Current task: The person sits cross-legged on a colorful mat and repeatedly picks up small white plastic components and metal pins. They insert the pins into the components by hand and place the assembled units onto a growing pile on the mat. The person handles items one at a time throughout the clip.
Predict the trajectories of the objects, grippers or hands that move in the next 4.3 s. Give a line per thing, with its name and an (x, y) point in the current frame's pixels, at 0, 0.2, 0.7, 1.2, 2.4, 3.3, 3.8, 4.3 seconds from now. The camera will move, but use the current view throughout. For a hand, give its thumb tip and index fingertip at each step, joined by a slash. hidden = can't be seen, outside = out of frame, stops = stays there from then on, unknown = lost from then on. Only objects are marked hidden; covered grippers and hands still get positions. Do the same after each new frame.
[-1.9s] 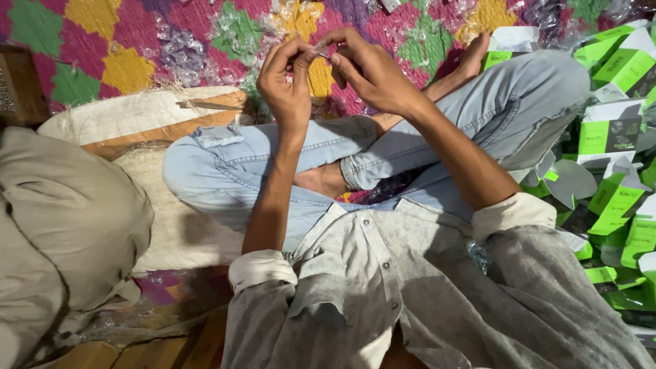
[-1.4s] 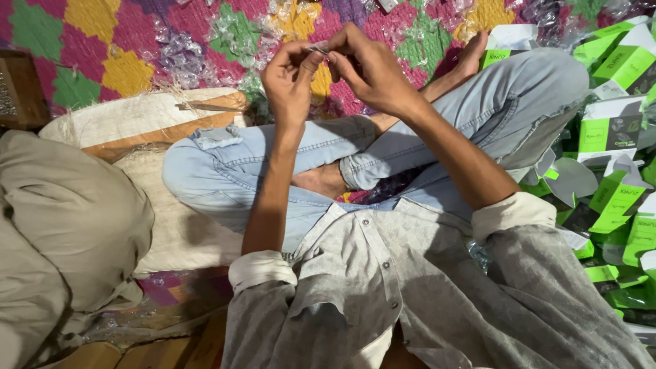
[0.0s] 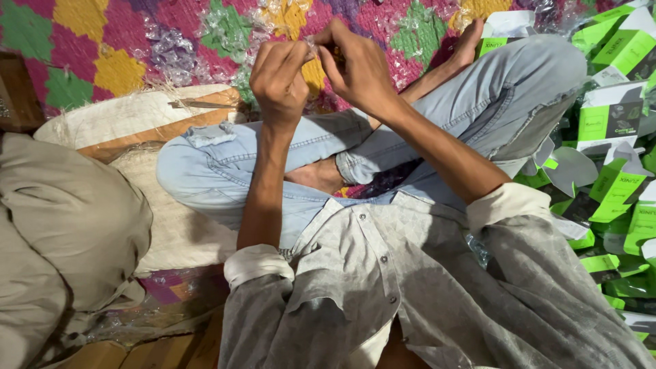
small yellow-handled screwdriver: (332, 51) (330, 50) (331, 42) (319, 31) hidden (335, 36) (335, 48) (334, 39)
small clear plastic component: (310, 46) (309, 44) (316, 44) (292, 38) hidden (314, 62) (307, 57) (304, 51)
left hand: (298, 53)/(303, 44) (297, 53)/(302, 42) (304, 53)/(310, 46) (290, 41)/(292, 35) (289, 63)/(297, 67) (309, 56)/(308, 55) (302, 53)/(289, 53) (305, 55)/(293, 46)
right hand: (318, 48)/(322, 39) (318, 45)/(320, 36) (321, 39)/(322, 30) (317, 32)/(315, 25) unknown

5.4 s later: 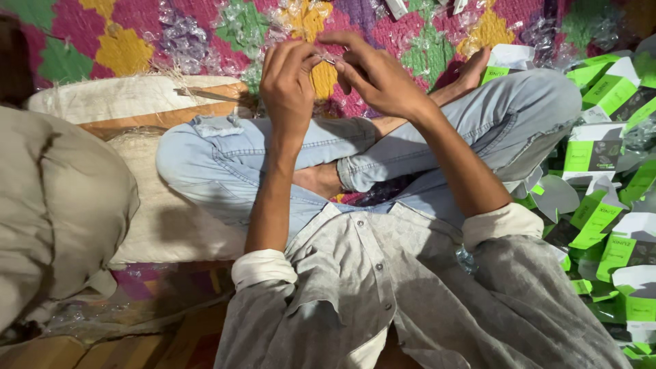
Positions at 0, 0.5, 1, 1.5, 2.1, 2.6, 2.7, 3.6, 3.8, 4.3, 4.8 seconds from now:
small yellow-handled screwdriver: (334, 63) (336, 62) (353, 54) (352, 64) (351, 58) (351, 52) (353, 49) (352, 55) (370, 88) (387, 150) (386, 116)
small clear plastic component: (318, 56) (322, 58) (332, 52) (331, 62) (328, 61) (334, 67) (338, 67) (331, 66) (343, 106) (366, 166) (334, 130)
left hand: (313, 54)/(312, 48) (329, 58)/(322, 52) (326, 51)/(319, 44) (323, 65)/(328, 58) (323, 62)/(321, 53) (333, 66)/(331, 65) (335, 66)/(333, 66) (329, 68)/(327, 65) (339, 105)/(339, 107) (351, 158)/(352, 164) (327, 131)/(332, 124)
right hand: (337, 68)/(325, 37) (338, 67)/(338, 56) (340, 60)/(337, 49) (346, 58)/(351, 54) (355, 43)/(342, 35) (352, 60)/(350, 60) (355, 58)/(349, 57) (333, 69)/(341, 67) (350, 104)/(357, 106) (374, 167)/(381, 166) (424, 78)/(431, 82)

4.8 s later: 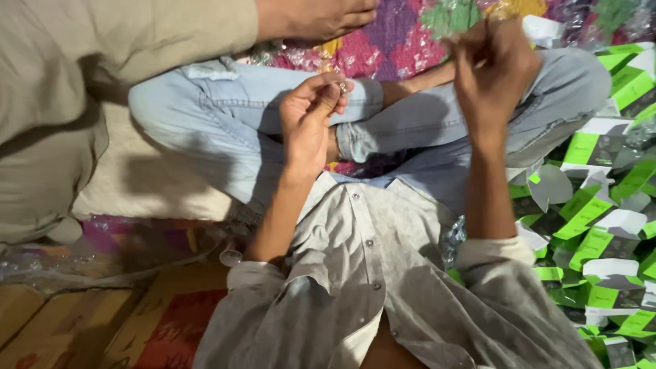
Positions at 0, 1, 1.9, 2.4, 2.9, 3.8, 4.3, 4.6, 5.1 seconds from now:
small yellow-handled screwdriver: (402, 79) (409, 3) outside outside hidden hidden hidden hidden hidden
small clear plastic component: (341, 88) (371, 9) outside outside hidden hidden hidden hidden hidden
left hand: (333, 88)/(340, 81) (366, 4)/(361, 5) (406, 85)/(390, 75) (403, 85)/(391, 56) (407, 69)/(398, 37) (315, 40)/(316, 34) (335, 51)/(323, 46) (349, 56)/(337, 57) (360, 56)/(362, 53)
right hand: (451, 40)/(459, 45) (378, 10)/(379, 9) outside outside unknown

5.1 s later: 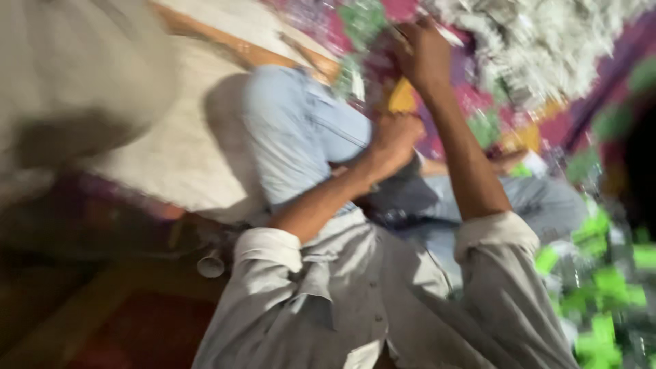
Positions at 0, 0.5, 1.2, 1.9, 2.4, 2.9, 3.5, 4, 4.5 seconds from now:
small yellow-handled screwdriver: hidden hidden (423, 26) hidden hidden hidden hidden (442, 63) (451, 67)
small clear plastic component: hidden hidden hidden (412, 46) (395, 29) (406, 45) (410, 48) (424, 57) (434, 54)
left hand: (412, 136)/(414, 135) (419, 126)/(420, 124) (411, 90)/(411, 74) (412, 48)/(404, 41) (390, 33)/(390, 24) (400, 39)/(400, 37) (401, 45)/(401, 43) (421, 64)/(417, 55) (429, 58)/(425, 53)
right hand: (394, 39)/(398, 35) (397, 35)/(400, 22) (409, 29)/(421, 24) (411, 53)/(414, 50) (416, 41)/(414, 29) (402, 48)/(403, 40) (409, 54)/(414, 41) (425, 73)/(429, 64) (437, 63)/(438, 68)

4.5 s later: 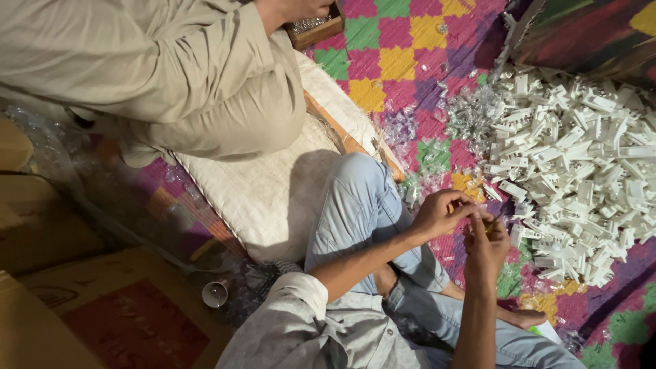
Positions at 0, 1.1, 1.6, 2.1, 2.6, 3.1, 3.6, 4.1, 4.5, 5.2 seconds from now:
small yellow-handled screwdriver: (490, 222) (478, 227) (486, 248) (493, 269) (474, 263) (479, 265) (483, 267) (488, 270) (492, 266) (479, 260)
small clear plastic component: (479, 208) (470, 214) (466, 241) (458, 240) (457, 242) (457, 252) (452, 255) (464, 258) (467, 247) (456, 254)
left hand: (474, 209)/(472, 205) (467, 212)/(469, 210) (455, 239)/(465, 234) (459, 241)/(455, 239) (456, 244)/(455, 243) (450, 253)/(446, 250) (435, 259)/(433, 258) (458, 262)/(449, 265) (458, 241)/(457, 243) (454, 249)/(451, 252)
right hand: (479, 215)/(479, 219) (476, 229)/(474, 224) (464, 245)/(469, 244) (476, 256)/(485, 246) (461, 250)/(461, 251) (469, 261)/(471, 256) (464, 259)/(468, 264) (476, 259)/(478, 262) (479, 254)/(478, 257) (466, 253)/(464, 256)

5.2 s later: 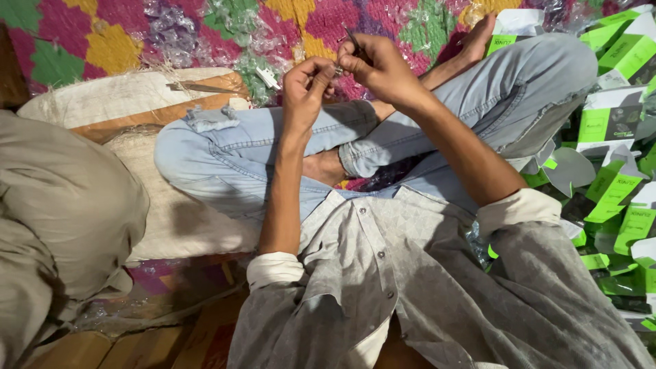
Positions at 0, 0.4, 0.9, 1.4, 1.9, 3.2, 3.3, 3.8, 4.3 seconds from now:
small yellow-handled screwdriver: (358, 48) (361, 50) (359, 52) (378, 33) (399, 13) (380, 11) (378, 15) (368, 26) (340, 52)
small clear plastic component: (337, 69) (337, 62) (333, 63) (306, 42) hidden hidden hidden hidden hidden
small clear plastic component: hidden hidden hidden hidden hidden hidden hidden (308, 49) (320, 57)
left hand: (332, 66)/(336, 70) (331, 61)/(329, 60) (328, 63)/(325, 68) (299, 54)/(304, 57) (330, 81)/(325, 78) (287, 65)/(282, 64) (288, 62)/(284, 62) (298, 54)/(302, 52) (314, 56)/(312, 53)
right hand: (339, 59)/(343, 62) (340, 50)/(338, 59) (337, 59)/(339, 64) (355, 35)/(366, 37) (379, 2)/(378, 9) (364, 13)/(367, 22) (361, 18)/(363, 25) (350, 31)/(360, 37) (331, 66)/(338, 55)

